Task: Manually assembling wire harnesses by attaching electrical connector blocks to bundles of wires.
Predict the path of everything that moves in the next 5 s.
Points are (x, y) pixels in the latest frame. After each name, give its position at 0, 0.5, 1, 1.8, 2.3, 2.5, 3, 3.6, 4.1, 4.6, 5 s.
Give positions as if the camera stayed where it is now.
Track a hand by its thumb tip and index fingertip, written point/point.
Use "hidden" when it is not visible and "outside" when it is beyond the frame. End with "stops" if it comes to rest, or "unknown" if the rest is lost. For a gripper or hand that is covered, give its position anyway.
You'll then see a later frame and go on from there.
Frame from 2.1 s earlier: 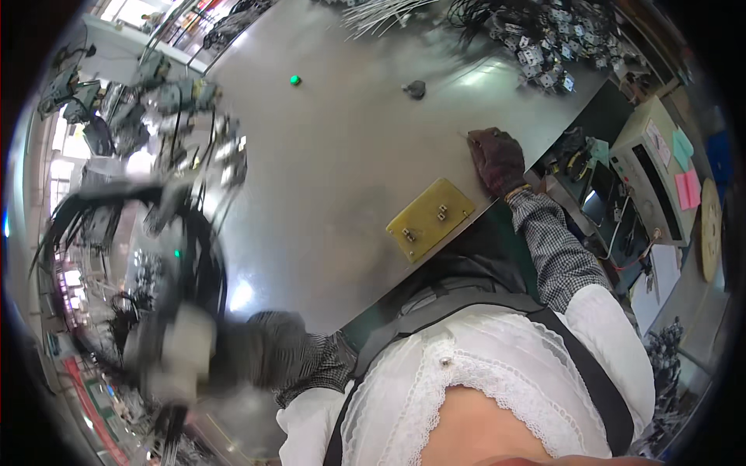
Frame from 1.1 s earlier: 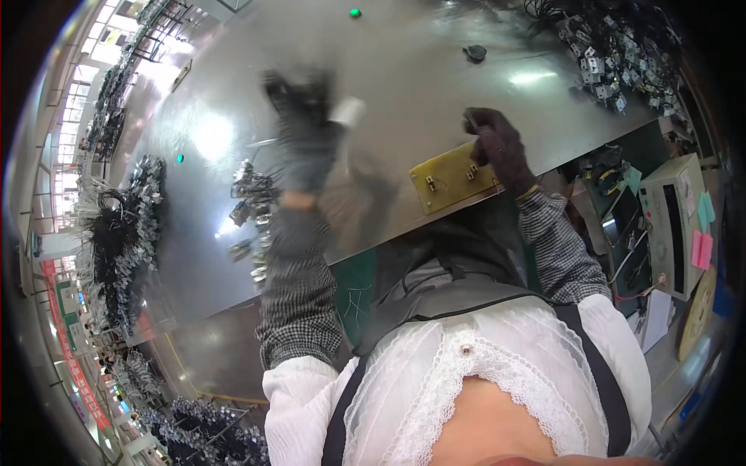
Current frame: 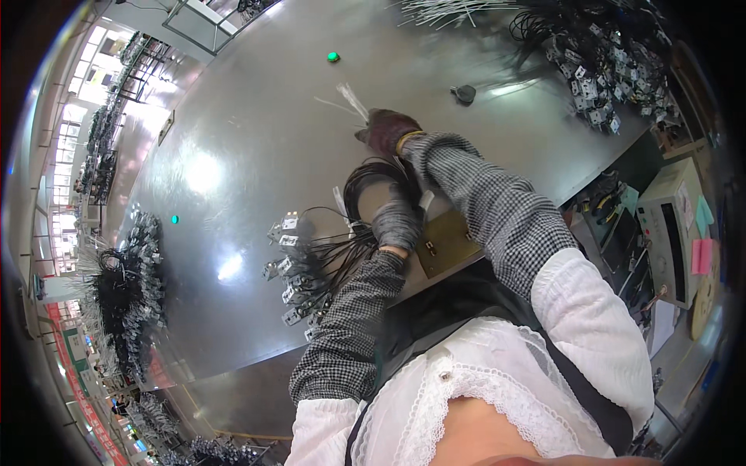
coiled black wire bundle with metal connector blocks: (353, 227) (346, 167) (353, 176) (331, 184) (331, 190) (336, 186) stops
small thin metal tool: hidden (466, 174) (459, 194) (445, 228) (472, 199) (454, 227) (449, 237) (459, 223) hidden hidden hidden
left hand: (426, 197)/(400, 194) (371, 112)/(361, 125) (384, 221)/(364, 177) (375, 255)/(357, 224) (355, 255)/(347, 234) (351, 242)/(348, 221) (426, 260)/(415, 222) (437, 243)/(425, 227) (444, 253)/(430, 229) stops
right hand: (357, 138)/(372, 126) (453, 185)/(459, 162) (450, 264)/(452, 217) (439, 253)/(432, 219) (467, 214)/(462, 189) (443, 241)/(445, 208) (438, 252)/(445, 223) (463, 237)/(463, 220) (462, 250)/(458, 237) stops

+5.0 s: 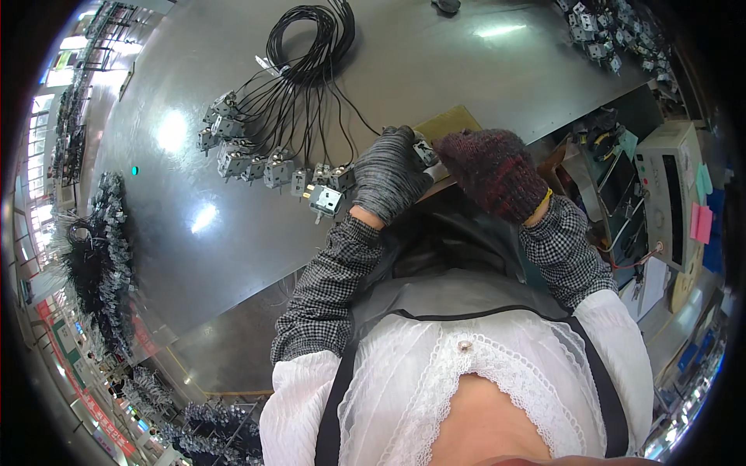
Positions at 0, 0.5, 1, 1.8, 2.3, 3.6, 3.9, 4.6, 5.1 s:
small thin metal tool: hidden hidden (407, 180) (429, 144) hidden (442, 136) (430, 138) (429, 137) (429, 151)
left hand: (423, 172)/(409, 144) (426, 170)/(413, 142) (352, 195)/(345, 154) (420, 169)/(403, 144) (426, 173)/(410, 139) (412, 181)/(403, 140) (400, 190)/(402, 155) (408, 148)/(403, 128) (421, 167)/(406, 135)
right hand: (449, 159)/(447, 150) (451, 158)/(449, 149) (430, 193)/(422, 183) (443, 156)/(437, 141) (449, 164)/(445, 151) (453, 146)/(446, 127) (441, 147)/(434, 129) (441, 146)/(434, 128) (448, 158)/(442, 145)

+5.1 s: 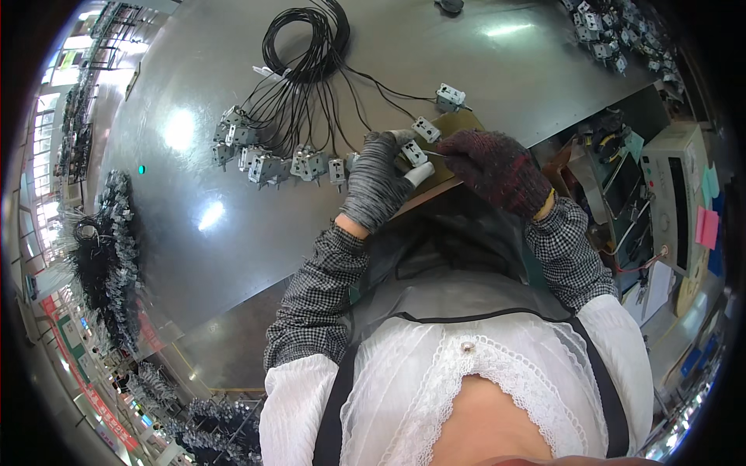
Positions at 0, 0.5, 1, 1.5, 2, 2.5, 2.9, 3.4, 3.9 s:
coiled black wire bundle with metal connector blocks: (301, 91) (301, 91) (300, 91) (305, 95) (314, 99) (316, 99) stops
small thin metal tool: (432, 154) hidden hidden hidden (429, 153) (423, 165) (419, 174) (444, 136) hidden
left hand: (424, 170)/(409, 138) (433, 173)/(413, 141) (437, 186)/(407, 137) (399, 172)/(384, 146) (425, 173)/(406, 147) (422, 170)/(411, 147) (417, 189)/(389, 138) (412, 159)/(394, 138) (427, 178)/(412, 141)
right hand: (451, 161)/(445, 147) (446, 166)/(441, 153) (444, 171)/(436, 154) (435, 172)/(428, 156) (448, 163)/(442, 149) (448, 161)/(443, 149) (444, 190)/(432, 177) (457, 149)/(448, 131) (437, 165)/(428, 147)

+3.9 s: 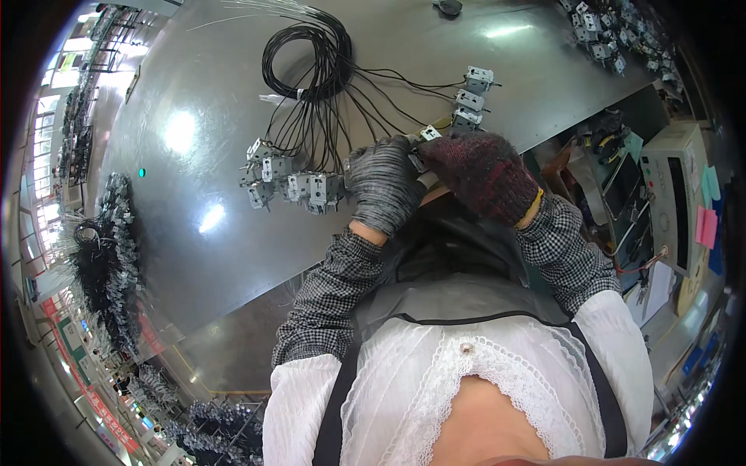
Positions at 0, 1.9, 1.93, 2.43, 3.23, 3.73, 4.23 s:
left hand: (425, 180)/(411, 144) (429, 179)/(412, 147) (431, 180)/(412, 148) (425, 177)/(414, 150) (398, 166)/(396, 146) (420, 193)/(411, 154) (425, 179)/(411, 152)
right hand: (436, 168)/(426, 150) (438, 168)/(428, 154) (440, 168)/(431, 155) (449, 169)/(442, 157) (430, 196)/(418, 181) (447, 148)/(438, 133) (446, 163)/(436, 147)

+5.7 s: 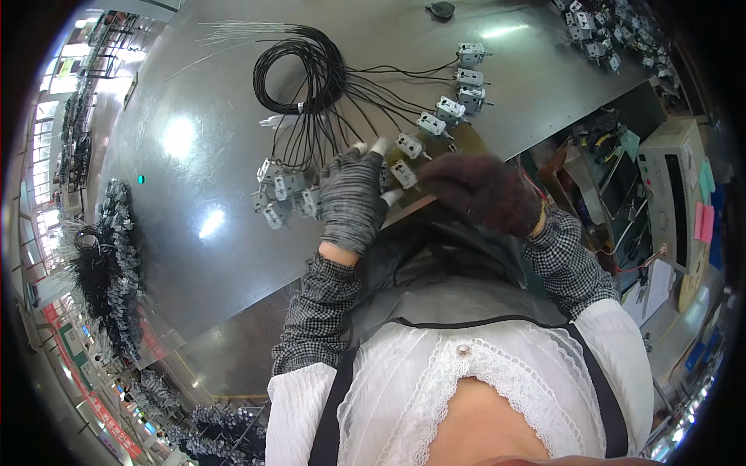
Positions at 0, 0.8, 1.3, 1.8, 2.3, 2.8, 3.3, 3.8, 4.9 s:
left hand: (399, 189)/(385, 142) (423, 184)/(405, 151) (426, 180)/(409, 152) (408, 195)/(389, 166) (392, 204)/(379, 169) (425, 182)/(401, 154) (417, 178)/(406, 154) (422, 178)/(406, 156) (408, 182)/(392, 140)
right hand: (434, 191)/(423, 176) (438, 173)/(433, 159) (442, 173)/(435, 161) (437, 191)/(428, 178) (439, 173)/(426, 158) (435, 166)/(428, 152) (441, 174)/(433, 159) (445, 174)/(435, 162) (433, 193)/(422, 176)

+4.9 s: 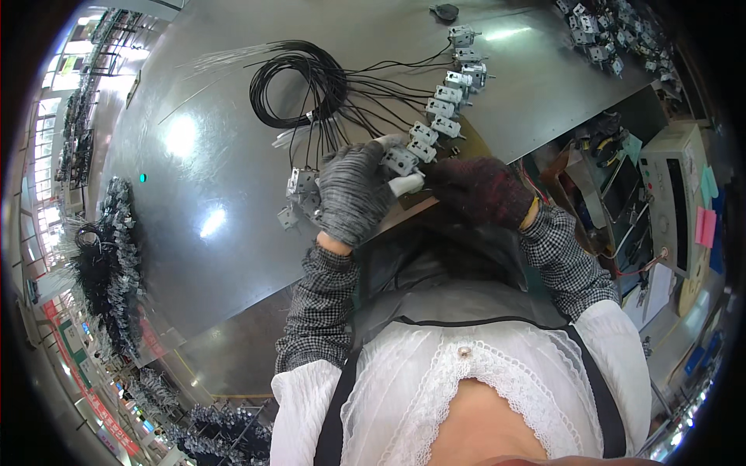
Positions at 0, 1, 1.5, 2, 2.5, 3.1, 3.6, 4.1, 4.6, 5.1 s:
left hand: (413, 183)/(397, 141) (420, 183)/(413, 148) (425, 186)/(411, 149) (424, 186)/(416, 156) (428, 183)/(416, 158) (429, 187)/(412, 157) (403, 191)/(394, 149) (420, 182)/(407, 150) (426, 187)/(413, 152) (426, 193)/(406, 155)
right hand: (438, 194)/(426, 177) (447, 157)/(440, 141) (443, 176)/(433, 159) (442, 178)/(435, 164) (451, 181)/(440, 164) (446, 179)/(440, 163) (436, 201)/(426, 187) (446, 171)/(438, 155) (449, 179)/(441, 165) (440, 178)/(434, 163)

